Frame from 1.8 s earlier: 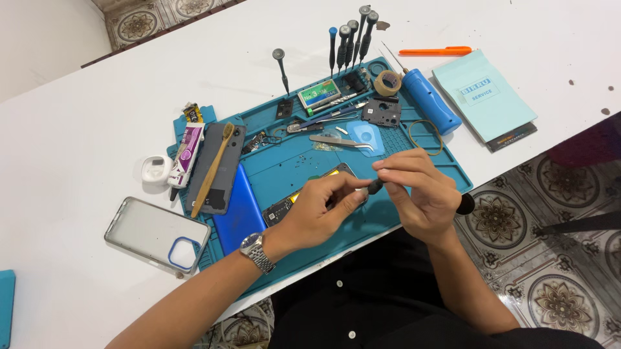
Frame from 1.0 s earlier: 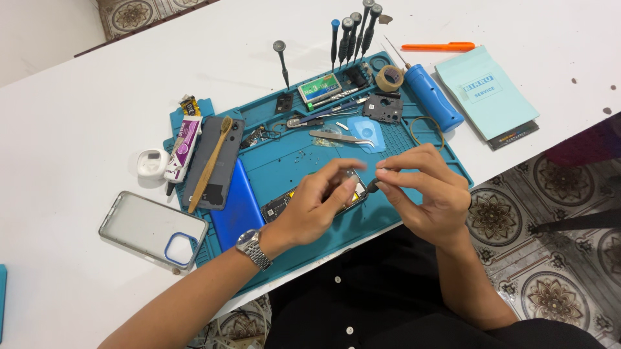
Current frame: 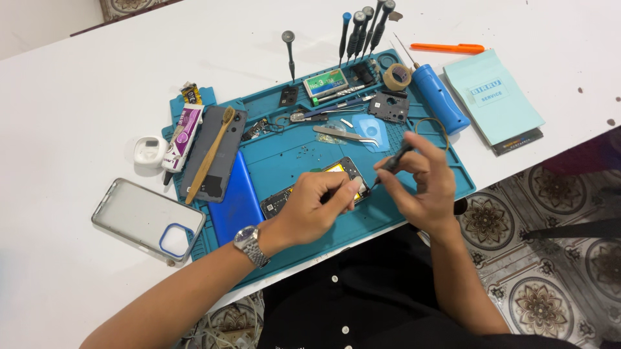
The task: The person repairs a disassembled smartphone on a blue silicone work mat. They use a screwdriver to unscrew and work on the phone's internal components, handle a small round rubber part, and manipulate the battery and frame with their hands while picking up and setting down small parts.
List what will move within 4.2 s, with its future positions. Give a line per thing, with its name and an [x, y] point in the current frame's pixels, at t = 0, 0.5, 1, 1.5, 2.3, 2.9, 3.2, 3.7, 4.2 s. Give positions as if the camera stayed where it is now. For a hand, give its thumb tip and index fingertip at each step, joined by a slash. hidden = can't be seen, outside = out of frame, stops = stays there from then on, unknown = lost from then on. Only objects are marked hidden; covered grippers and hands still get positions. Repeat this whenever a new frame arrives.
dark gray precision screwdriver with silver cap: [392, 164] [402, 167] [410, 157] [409, 156] [387, 173] [385, 180] [379, 182] [371, 188] [369, 192]
left hand: [358, 186]/[346, 209] [366, 204]/[358, 196] [309, 153]/[302, 151] [308, 153]/[305, 149] [350, 201]/[355, 183] [352, 202]/[355, 182] [346, 211]/[356, 187] [366, 230]/[374, 170] [363, 217]/[343, 206]
right hand: [380, 172]/[408, 130] [392, 175]/[427, 144] [402, 161]/[439, 129] [400, 162]/[435, 128] [377, 186]/[397, 151] [366, 188]/[399, 164] [361, 188]/[388, 170] [367, 200]/[381, 174] [364, 204]/[380, 174]

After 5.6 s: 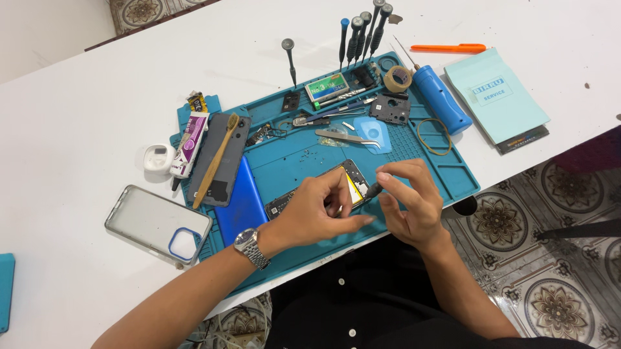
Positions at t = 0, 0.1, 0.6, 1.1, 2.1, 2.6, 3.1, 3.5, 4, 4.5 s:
dark gray precision screwdriver with silver cap: [373, 192] [372, 192] [375, 191] [384, 186] [392, 185] stops
left hand: [374, 226]/[352, 203] [369, 228]/[363, 193] [369, 225]/[340, 214] [359, 228]/[336, 208] [357, 217]/[351, 198] stops
right hand: [375, 191]/[381, 173] [376, 191]/[380, 175] [374, 188]/[386, 175] [396, 178]/[409, 172] [409, 176]/[424, 173] [405, 174]/[416, 172] [405, 175]/[417, 174] [407, 175]/[421, 173] [405, 173]/[416, 171] [405, 175]/[416, 172]

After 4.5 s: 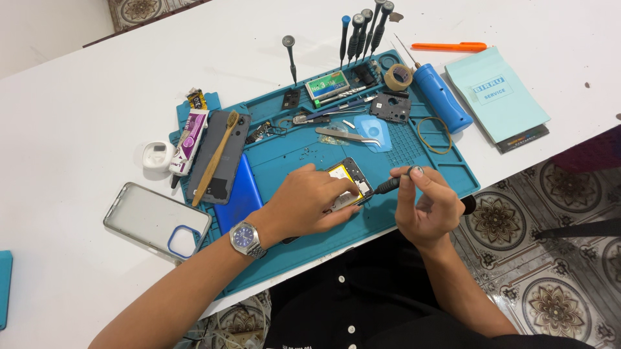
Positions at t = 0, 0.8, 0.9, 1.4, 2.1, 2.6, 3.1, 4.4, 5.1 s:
dark gray precision screwdriver with silver cap: [390, 184] [378, 187] [376, 186] [387, 175] [420, 158] [417, 157] stops
left hand: [356, 214]/[353, 196] [356, 212]/[354, 197] [357, 213]/[353, 196] [357, 214]/[353, 197] [364, 201]/[363, 198] [360, 196]/[353, 200] [357, 196]/[352, 197] [367, 205]/[356, 198] [357, 197]/[357, 188]
right hand: [405, 174]/[416, 170] [381, 194]/[387, 179] [381, 195]/[387, 177] [376, 185]/[401, 164] [409, 162]/[445, 139] [407, 160]/[442, 134] [408, 159]/[442, 132] [406, 157]/[436, 130] [405, 157]/[435, 129]

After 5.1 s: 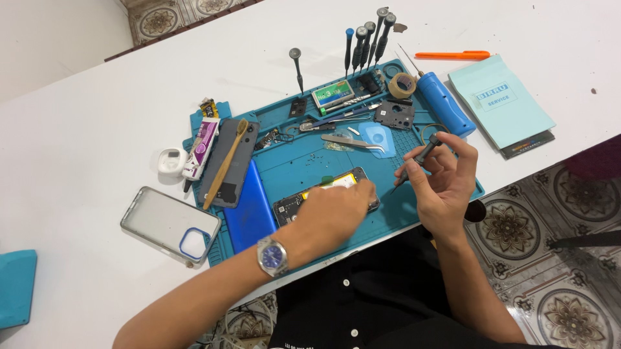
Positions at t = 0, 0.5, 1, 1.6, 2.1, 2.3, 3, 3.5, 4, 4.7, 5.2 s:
dark gray precision screwdriver with silver cap: [418, 160] [417, 161] [418, 160] [416, 161] [416, 161] [416, 161] [416, 162] [417, 160] [400, 170] [406, 166] [410, 165]
left hand: [362, 203]/[363, 193] [317, 163]/[311, 162] [320, 166]/[316, 165] [371, 212]/[365, 206] [371, 209]/[361, 203] [361, 204]/[357, 201] [362, 205]/[358, 200] [338, 176]/[333, 169] [354, 198]/[351, 187] [370, 207]/[363, 201] [354, 184]/[348, 177]
right hand: [410, 163]/[439, 136] [409, 164]/[437, 136] [409, 165]/[435, 137] [409, 165]/[435, 137] [408, 165]/[434, 137] [408, 165]/[435, 137] [408, 165]/[434, 137] [409, 165]/[435, 138] [393, 175]/[420, 152] [403, 166]/[434, 146] [405, 164]/[437, 144]

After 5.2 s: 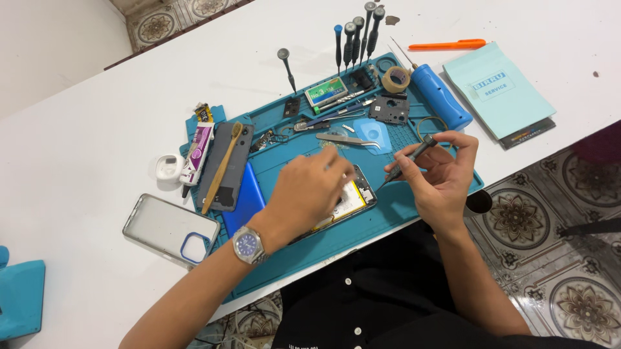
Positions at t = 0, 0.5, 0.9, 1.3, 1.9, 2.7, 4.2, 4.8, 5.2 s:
dark gray precision screwdriver with silver cap: [408, 160] [409, 159] [410, 158] [411, 157] [411, 158] [408, 160] [391, 172] [378, 176] [381, 187]
left hand: [352, 182]/[346, 175] [370, 207]/[363, 203] [370, 197]/[359, 196] [358, 203]/[359, 198] [359, 203]/[369, 195] [310, 155]/[306, 148] [366, 215]/[343, 208] [365, 216]/[345, 205] [379, 226]/[370, 189]
right hand: [403, 159]/[435, 138] [404, 158]/[436, 137] [404, 158]/[436, 136] [406, 157]/[435, 136] [405, 157]/[434, 136] [404, 158]/[432, 135] [392, 178]/[405, 158] [380, 186]/[385, 162] [389, 189]/[384, 171]

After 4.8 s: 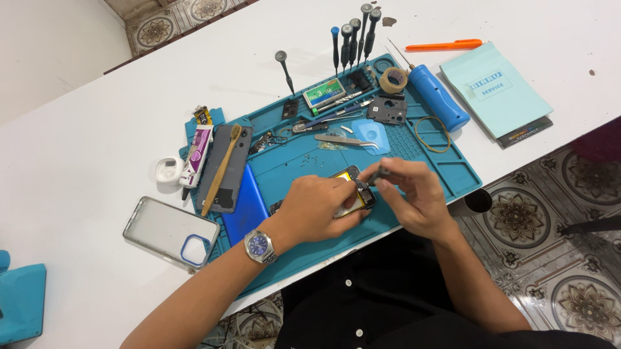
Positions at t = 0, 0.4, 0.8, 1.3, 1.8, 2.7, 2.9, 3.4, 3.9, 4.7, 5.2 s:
dark gray precision screwdriver with silver cap: [376, 176] [379, 187] [351, 178] [346, 167] [352, 170] [351, 157] [352, 157] [357, 176] [373, 165] [382, 164] [386, 173]
left hand: [365, 216]/[344, 206] [378, 226]/[369, 190] [367, 193]/[368, 183] [354, 180]/[351, 159] [336, 167]/[342, 150] [327, 161]/[332, 147] [326, 161]/[333, 148] [346, 180]/[351, 161] [374, 171]/[377, 154] [384, 164]/[392, 144] [390, 180]/[392, 160]
right hand: [379, 186]/[383, 162] [387, 189]/[382, 172] [384, 179]/[380, 167] [360, 197]/[360, 177] [366, 184]/[361, 167] [392, 155]/[386, 172] [388, 170]/[395, 149] [367, 190]/[360, 171] [376, 182]/[373, 168] [381, 180]/[377, 169] [377, 188]/[374, 168]

